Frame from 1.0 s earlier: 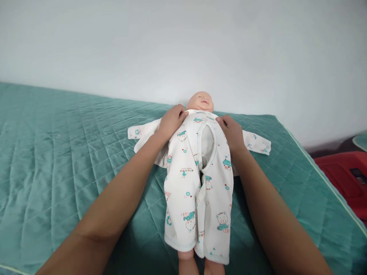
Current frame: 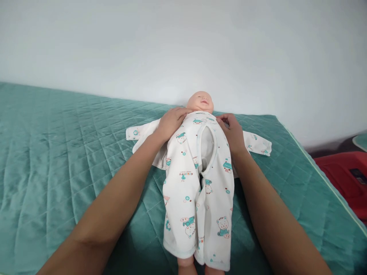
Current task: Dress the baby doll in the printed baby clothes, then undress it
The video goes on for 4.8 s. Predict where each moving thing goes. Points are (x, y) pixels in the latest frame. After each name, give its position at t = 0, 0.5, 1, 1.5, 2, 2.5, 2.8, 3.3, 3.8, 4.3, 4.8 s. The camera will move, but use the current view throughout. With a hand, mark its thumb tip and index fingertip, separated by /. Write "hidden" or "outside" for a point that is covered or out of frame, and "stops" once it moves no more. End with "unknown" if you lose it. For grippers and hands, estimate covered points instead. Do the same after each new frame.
white printed baby pants: (200, 180) (199, 179) (198, 179) (198, 179) (198, 179) (195, 183) (195, 191) (196, 177) (202, 194) (197, 194) (198, 198)
left hand: (186, 113)/(196, 114) (183, 116)/(194, 116) (181, 117)/(190, 116) (180, 122)/(187, 117) (160, 220)/(170, 211) (159, 257)/(162, 262) outside (197, 264)/(204, 256) outside outside/(170, 274) outside
right hand: (218, 120)/(218, 120) (223, 117)/(220, 121) (195, 145)/(205, 151) (197, 146)/(199, 137) (195, 269)/(191, 260) (193, 261)/(186, 260) outside (219, 256)/(219, 248) outside outside outside

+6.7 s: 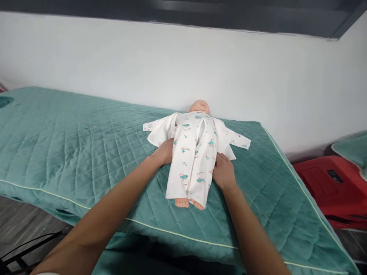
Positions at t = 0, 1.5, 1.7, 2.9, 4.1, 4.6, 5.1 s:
white printed baby pants: (194, 155) (188, 163) stops
white printed baby shirt: (196, 131) (194, 136) (194, 135) (194, 139) stops
left hand: (183, 152)/(184, 149) (154, 143)/(152, 143) (153, 140)/(153, 140) (185, 133)/(189, 127) (193, 117)/(194, 117) (199, 113)/(199, 113) (198, 114)/(199, 115)
right hand: (210, 159)/(208, 162) (228, 156)/(232, 161) (235, 152)/(238, 154) (207, 123)/(206, 119) (196, 117)/(201, 122) (201, 116)/(202, 120) (200, 115)/(199, 117)

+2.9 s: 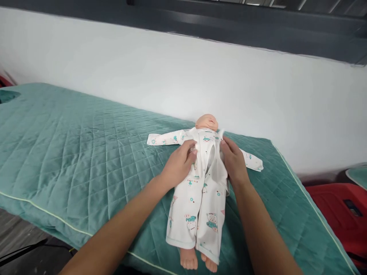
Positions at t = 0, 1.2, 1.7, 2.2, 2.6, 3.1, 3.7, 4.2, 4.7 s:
left hand: (197, 151)/(201, 145) (204, 131)/(205, 132) (211, 129)/(211, 128) (209, 130)/(211, 130) (208, 131)/(211, 129) (210, 131)/(213, 129) (207, 133)/(213, 131) (205, 131)/(210, 131) (208, 135)/(211, 134)
right hand: (221, 141)/(218, 136) (208, 132)/(212, 137) (212, 132)/(213, 136) (213, 131)/(210, 132) (210, 132)/(209, 131) (205, 137)/(209, 134) (205, 138)/(209, 132) stops

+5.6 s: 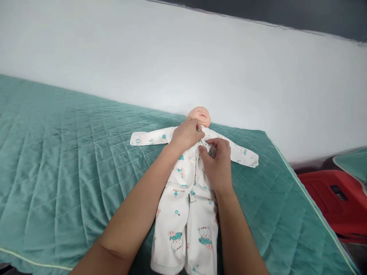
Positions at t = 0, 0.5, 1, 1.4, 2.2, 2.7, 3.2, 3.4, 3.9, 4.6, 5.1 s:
left hand: (199, 133)/(200, 132) (199, 123)/(198, 127) (200, 141)/(198, 143) (204, 139)/(198, 143) (201, 144)/(197, 145) (204, 140)/(202, 142) (202, 142)/(201, 143) (202, 143)/(199, 144) (207, 145)/(201, 144) (194, 147)/(202, 139) (194, 147)/(197, 146)
right hand: (203, 148)/(207, 143) (207, 145)/(207, 147) (206, 141)/(205, 143) (204, 145)/(203, 143) (203, 146)/(201, 142) (204, 146)/(203, 140) (202, 149)/(203, 141) (199, 150)/(202, 143) (197, 154)/(202, 144) stops

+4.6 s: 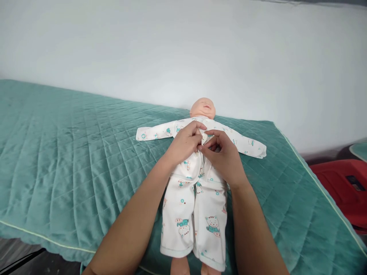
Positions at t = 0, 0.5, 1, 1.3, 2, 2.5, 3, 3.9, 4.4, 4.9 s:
left hand: (199, 139)/(206, 131) (199, 138)/(202, 137) (202, 155)/(197, 157) (204, 151)/(197, 155) (207, 149)/(203, 153) (210, 149)/(202, 153) (210, 152)/(201, 150) (200, 161)/(200, 153) (200, 158)/(200, 158) (183, 122)/(183, 123)
right hand: (201, 146)/(205, 134) (202, 147)/(207, 136) (205, 153)/(216, 166) (208, 146)/(215, 159) (207, 152)/(210, 154) (203, 156)/(207, 153) (200, 160)/(204, 152) (200, 160)/(199, 158) unknown

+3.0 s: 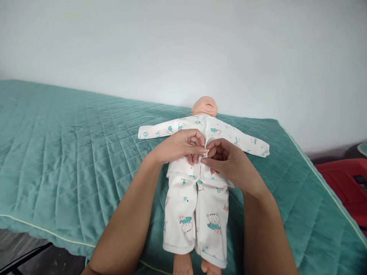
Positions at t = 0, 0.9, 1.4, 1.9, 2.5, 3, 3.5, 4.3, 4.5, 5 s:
left hand: (212, 150)/(203, 148) (202, 160)/(202, 152) (202, 156)/(202, 156) (185, 120)/(185, 121) (206, 126)/(213, 117) (206, 128)/(211, 124) (204, 130)/(210, 126) (204, 142)/(203, 143) (205, 146)/(205, 149) (205, 144)/(203, 148)
right hand: (202, 158)/(206, 151) (202, 158)/(201, 157) unknown

